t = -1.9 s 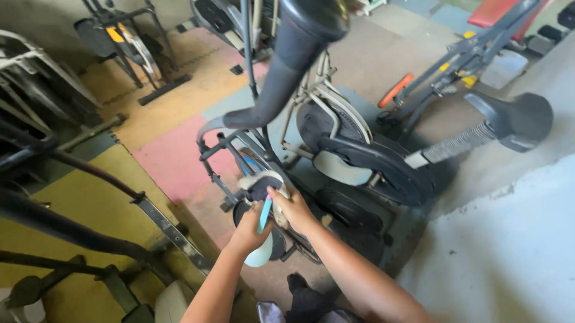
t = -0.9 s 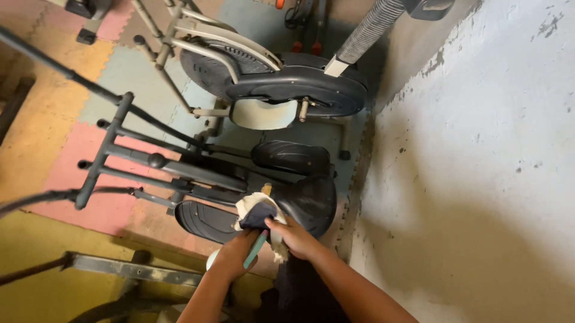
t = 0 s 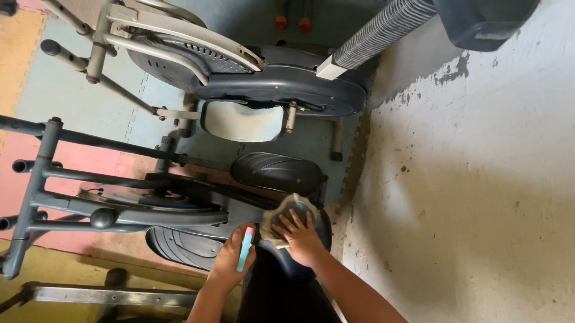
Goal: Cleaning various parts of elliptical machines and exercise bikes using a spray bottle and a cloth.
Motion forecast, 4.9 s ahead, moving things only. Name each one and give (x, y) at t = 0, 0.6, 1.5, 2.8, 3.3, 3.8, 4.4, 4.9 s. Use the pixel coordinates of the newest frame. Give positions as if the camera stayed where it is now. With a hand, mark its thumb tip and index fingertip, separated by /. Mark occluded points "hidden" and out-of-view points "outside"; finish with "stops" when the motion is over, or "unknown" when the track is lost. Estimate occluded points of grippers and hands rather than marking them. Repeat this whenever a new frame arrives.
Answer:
spray bottle with turquoise head and pink nozzle: (243, 255) (263, 231) (235, 217) (250, 165) (260, 169) (255, 171) (244, 164) (235, 154)
blue-grey cloth with cream edges: (289, 220) (292, 204) (262, 188) (259, 103) (252, 118) (251, 117) (241, 126) (252, 131)
left hand: (253, 247)/(248, 225) (270, 239)/(273, 221) (247, 224)/(250, 200) (256, 156)/(246, 155) (263, 163)/(253, 156) (257, 166)/(248, 162) (245, 156)/(239, 156) (237, 148)/(229, 144)
right hand: (285, 248)/(275, 224) (305, 208)/(293, 206) (267, 193)/(261, 198) (261, 112)/(263, 112) (263, 130)/(250, 119) (259, 121)/(257, 115) (251, 137)/(231, 133) (266, 142)/(248, 141)

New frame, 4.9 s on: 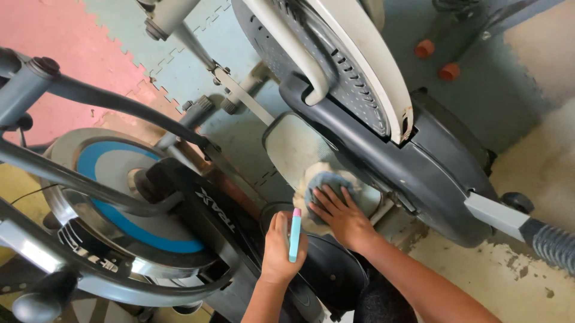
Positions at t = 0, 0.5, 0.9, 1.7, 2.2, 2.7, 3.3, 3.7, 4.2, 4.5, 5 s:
spray bottle with turquoise head and pink nozzle: (293, 244) (294, 244) (290, 257) (341, 239) (366, 200) (383, 213) (423, 244) (437, 263) (445, 263) stops
blue-grey cloth with cream edges: (325, 191) (291, 147) (340, 193) (458, 163) (450, 150) (456, 149) (468, 171) (497, 247) (465, 205) (455, 203) (470, 232)
left hand: (300, 234)/(293, 220) (305, 238)/(294, 223) (301, 253)/(294, 228) (353, 238)/(355, 207) (380, 204)/(388, 176) (394, 219)/(404, 193) (431, 250)/(443, 224) (446, 270)/(459, 246) (451, 268)/(468, 244) (445, 267)/(459, 244) (449, 267)/(464, 244)
right hand: (333, 221)/(311, 201) (294, 174)/(277, 155) (348, 216)/(323, 198) (423, 201)/(427, 162) (428, 129)/(459, 99) (436, 135)/(468, 104) (437, 189)/(452, 152) (491, 248)/(491, 234) (503, 219)/(492, 203) (460, 203)/(457, 185) (490, 241)/(477, 227)

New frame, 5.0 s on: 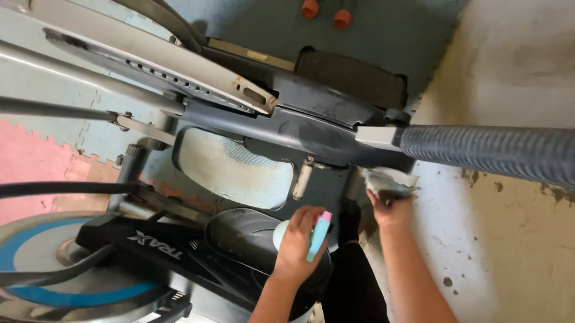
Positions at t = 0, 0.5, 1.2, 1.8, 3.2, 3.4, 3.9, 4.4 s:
spray bottle with turquoise head and pink nozzle: (311, 237) (309, 241) (333, 300) hidden hidden hidden hidden hidden
blue-grey cloth with cream edges: (390, 182) (357, 178) (376, 207) hidden hidden hidden hidden hidden
left hand: (322, 240)/(322, 213) (323, 243)/(322, 213) (351, 304)/(350, 268) unknown
right hand: (407, 182)/(395, 174) (382, 156)/(368, 140) (411, 194)/(385, 173) unknown

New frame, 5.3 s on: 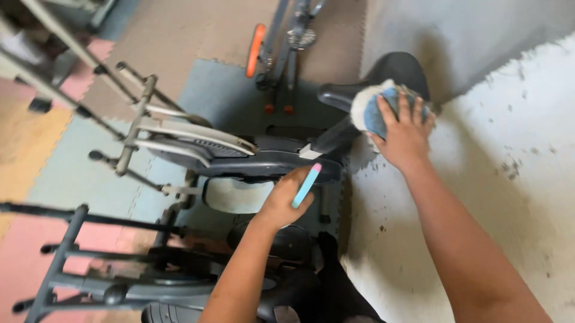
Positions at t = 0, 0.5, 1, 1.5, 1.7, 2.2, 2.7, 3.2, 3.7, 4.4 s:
spray bottle with turquoise head and pink nozzle: (302, 190) (367, 166) (355, 171) (350, 182) (341, 223) (285, 322) outside outside outside outside
blue-grey cloth with cream edges: (386, 109) (388, 104) (402, 103) (416, 172) (398, 207) (291, 259) outside outside outside outside
left hand: (311, 194)/(313, 168) (376, 166)/(383, 144) (361, 167)/(363, 140) (360, 177)/(366, 157) (350, 225)/(353, 198) outside/(291, 297) outside outside outside outside
right hand: (369, 136)/(382, 98) (368, 131)/(379, 92) (392, 101)/(410, 96) (411, 163)/(414, 164) (395, 200)/(400, 195) (307, 256)/(298, 262) outside outside outside outside

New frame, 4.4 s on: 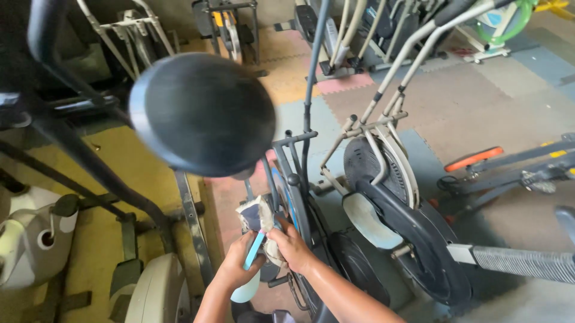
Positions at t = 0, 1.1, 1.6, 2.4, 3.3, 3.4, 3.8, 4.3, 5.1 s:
spray bottle with turquoise head and pink nozzle: (250, 266) (171, 192) (191, 163) (189, 144) (209, 110) (215, 107) (226, 97) (239, 106) (244, 117)
blue-grey cloth with cream edges: (259, 220) (215, 127) (224, 131) (227, 130) (223, 110) (223, 110) (230, 104) (243, 138) (247, 133)
left hand: (262, 258)/(260, 239) (180, 185)/(180, 169) (200, 159)/(197, 136) (200, 143)/(203, 118) (206, 116)/(226, 107) (211, 113)/(229, 107) (222, 102)/(240, 102) (237, 109)/(250, 113) (239, 120)/(255, 122)
right hand: (269, 233)/(261, 221) (229, 125)/(235, 115) (234, 131)/(239, 121) (220, 140)/(225, 128) (221, 105)/(239, 112) (221, 105)/(238, 115) (224, 101)/(242, 112) (238, 129)/(251, 142) (246, 132)/(255, 142)

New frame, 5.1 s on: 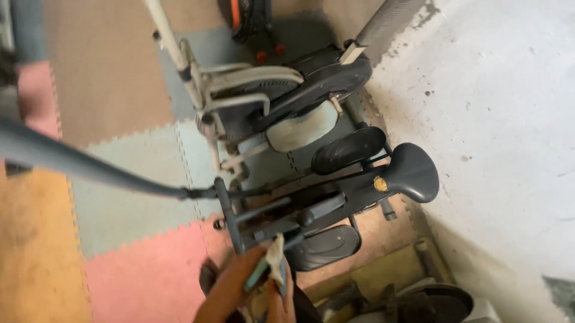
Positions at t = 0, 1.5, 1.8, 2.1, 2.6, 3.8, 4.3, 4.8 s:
spray bottle with turquoise head and pink nozzle: (256, 274) (189, 261) (189, 267) (185, 267) (175, 259) (189, 290) (212, 281) (209, 283)
blue-grey cloth with cream edges: (277, 263) (259, 262) (266, 215) (253, 256) (280, 275) (281, 315) (280, 287) (280, 288)
left hand: (262, 281)/(267, 252) (192, 269)/(205, 250) (195, 273)/(207, 249) (192, 271)/(204, 250) (178, 268)/(195, 249) (191, 298)/(210, 289) (213, 291)/(230, 282) (214, 292)/(230, 282)
right hand: (282, 264)/(287, 247) (226, 281)/(233, 257) (251, 235)/(261, 207) (243, 278)/(249, 249) (261, 267)/(282, 262) outside/(269, 302) (269, 285)/(274, 277) (265, 292)/(271, 280)

